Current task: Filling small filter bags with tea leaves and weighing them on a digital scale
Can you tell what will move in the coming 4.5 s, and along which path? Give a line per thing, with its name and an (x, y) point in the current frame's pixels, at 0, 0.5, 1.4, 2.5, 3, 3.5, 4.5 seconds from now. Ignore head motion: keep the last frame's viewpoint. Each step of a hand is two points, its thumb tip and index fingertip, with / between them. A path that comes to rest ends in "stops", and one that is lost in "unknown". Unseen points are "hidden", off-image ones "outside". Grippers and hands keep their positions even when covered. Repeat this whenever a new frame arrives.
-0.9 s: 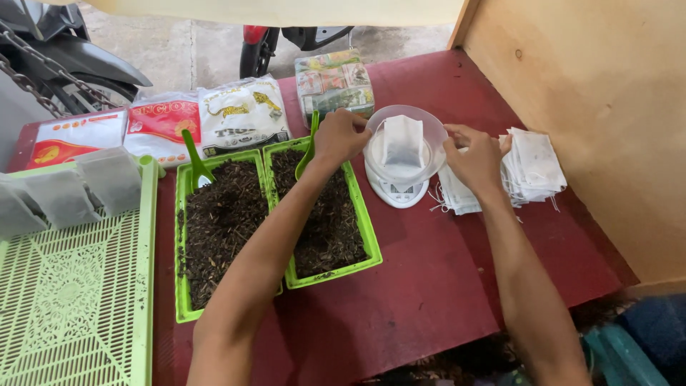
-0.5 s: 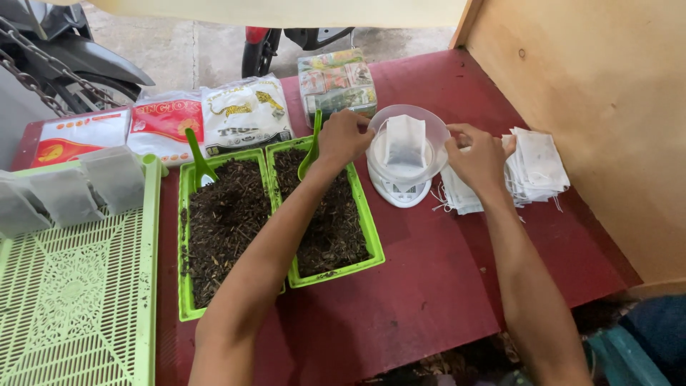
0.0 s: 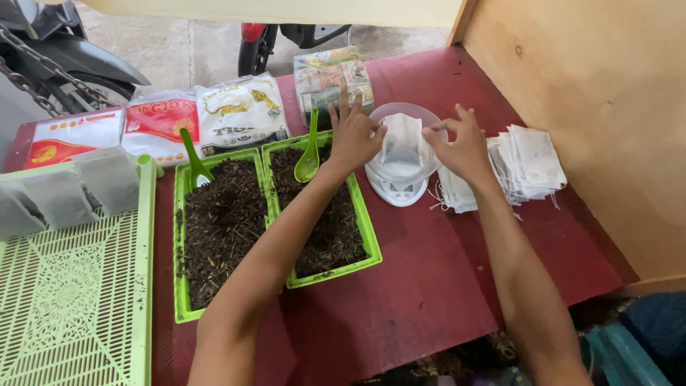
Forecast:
left hand: (386, 129)/(383, 128) (389, 128)/(389, 122) (397, 139)/(395, 132) (399, 147)/(400, 132) (392, 147)/(395, 137) (393, 145)/(396, 135) (395, 142)/(391, 140)
right hand: (424, 133)/(430, 131) (420, 137)/(424, 131) (419, 137)/(422, 131) (419, 143)/(423, 137) (419, 152)/(418, 137) (420, 148)/(424, 139) (414, 143)/(422, 143)

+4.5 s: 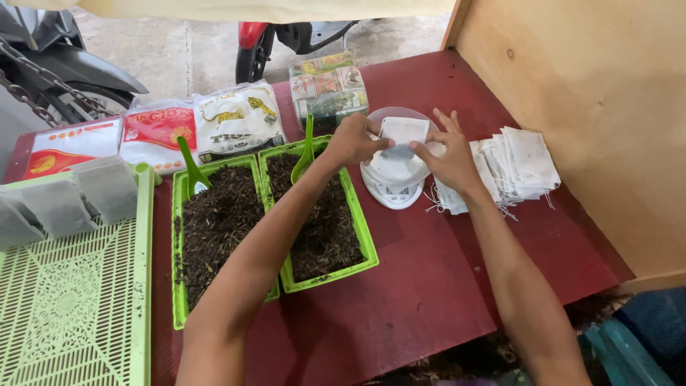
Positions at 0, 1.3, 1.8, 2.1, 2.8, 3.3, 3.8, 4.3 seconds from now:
left hand: (390, 145)/(386, 143) (393, 143)/(387, 140) (393, 137)/(388, 127) (396, 141)/(389, 134) (393, 149)/(387, 138) stops
right hand: (409, 146)/(417, 146) (406, 146)/(419, 140) (410, 133)/(411, 131) (408, 150)/(409, 138) (405, 139)/(412, 140) (414, 140)/(417, 140) stops

